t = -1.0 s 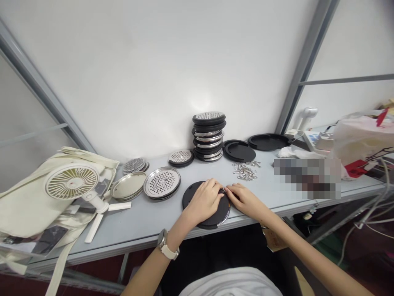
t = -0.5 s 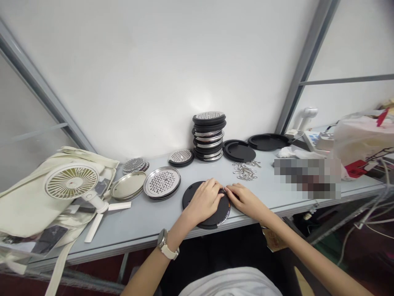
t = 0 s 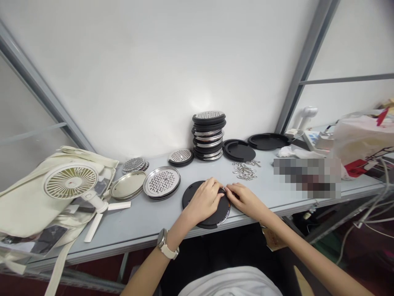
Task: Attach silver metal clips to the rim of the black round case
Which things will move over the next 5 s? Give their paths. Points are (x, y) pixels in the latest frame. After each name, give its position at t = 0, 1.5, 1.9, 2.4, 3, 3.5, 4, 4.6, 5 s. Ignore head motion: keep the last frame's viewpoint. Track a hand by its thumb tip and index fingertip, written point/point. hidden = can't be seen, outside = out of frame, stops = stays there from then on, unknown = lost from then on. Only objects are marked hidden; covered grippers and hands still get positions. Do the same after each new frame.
left hand: (223, 193)/(225, 191) (222, 192)/(225, 186) (221, 191)/(224, 191) (221, 192)/(227, 189) (221, 190)/(225, 191) (217, 186)/(221, 190) (224, 192)/(220, 189) (223, 193)/(222, 180) (223, 192)/(224, 188)

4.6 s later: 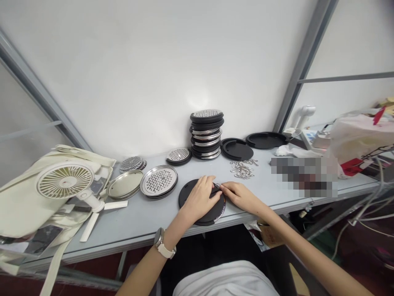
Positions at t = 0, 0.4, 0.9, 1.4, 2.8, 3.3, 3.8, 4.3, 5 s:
left hand: (220, 192)/(218, 179) (220, 191)/(221, 188) (220, 191)/(222, 187) (220, 192)/(225, 184) (220, 191)/(225, 186) stops

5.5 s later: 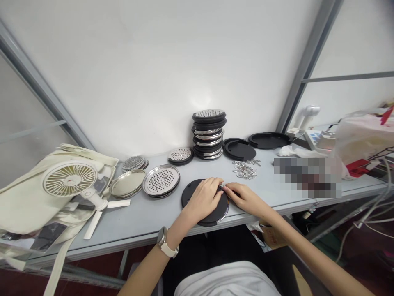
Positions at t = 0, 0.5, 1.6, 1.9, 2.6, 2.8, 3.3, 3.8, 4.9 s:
left hand: (222, 191)/(225, 185) (223, 191)/(223, 188) (223, 192)/(224, 189) (223, 191)/(226, 187) (225, 195)/(222, 193) (224, 193)/(223, 189) (221, 193)/(221, 188) (220, 192)/(221, 188) (220, 194)/(217, 188)

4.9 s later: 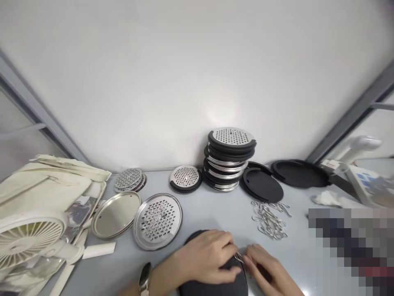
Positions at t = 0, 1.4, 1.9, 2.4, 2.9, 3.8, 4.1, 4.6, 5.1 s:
black round case with silver rim: (213, 273) (212, 288) (212, 288) (213, 290) (212, 290) (213, 292) (214, 292) (213, 292) (209, 281)
left hand: (239, 278)/(234, 261) (238, 275)/(233, 261) (238, 276)/(232, 261) (239, 276)/(233, 261) (238, 275)/(232, 261) (239, 276)/(233, 263) (238, 276)/(234, 264) (237, 276)/(233, 267) (231, 265)/(234, 262)

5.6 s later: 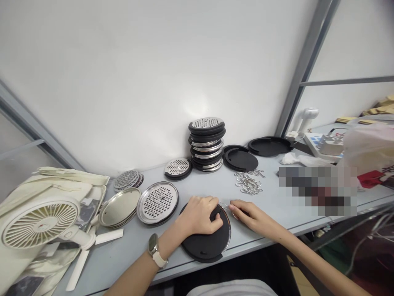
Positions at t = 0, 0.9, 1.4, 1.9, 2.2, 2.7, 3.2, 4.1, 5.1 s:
left hand: (219, 216)/(214, 213) (221, 218)/(218, 216) (222, 218)/(218, 215) (225, 216)/(222, 209) (221, 210)/(220, 210) (219, 218)/(216, 214) (219, 218)/(217, 215) (222, 222)/(224, 211) (221, 221)/(221, 216)
right hand: (230, 206)/(240, 219) (228, 210)/(234, 222) (228, 211)/(236, 223) (229, 211)/(237, 223) (229, 211)/(236, 223) (228, 211)/(236, 222) (229, 212)/(239, 225) stops

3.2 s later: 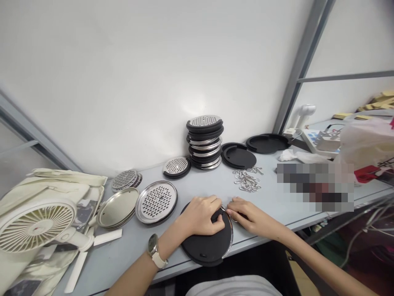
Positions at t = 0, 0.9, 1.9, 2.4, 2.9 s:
left hand: (218, 216)/(215, 213) (221, 220)/(222, 209) (220, 219)/(220, 214) stops

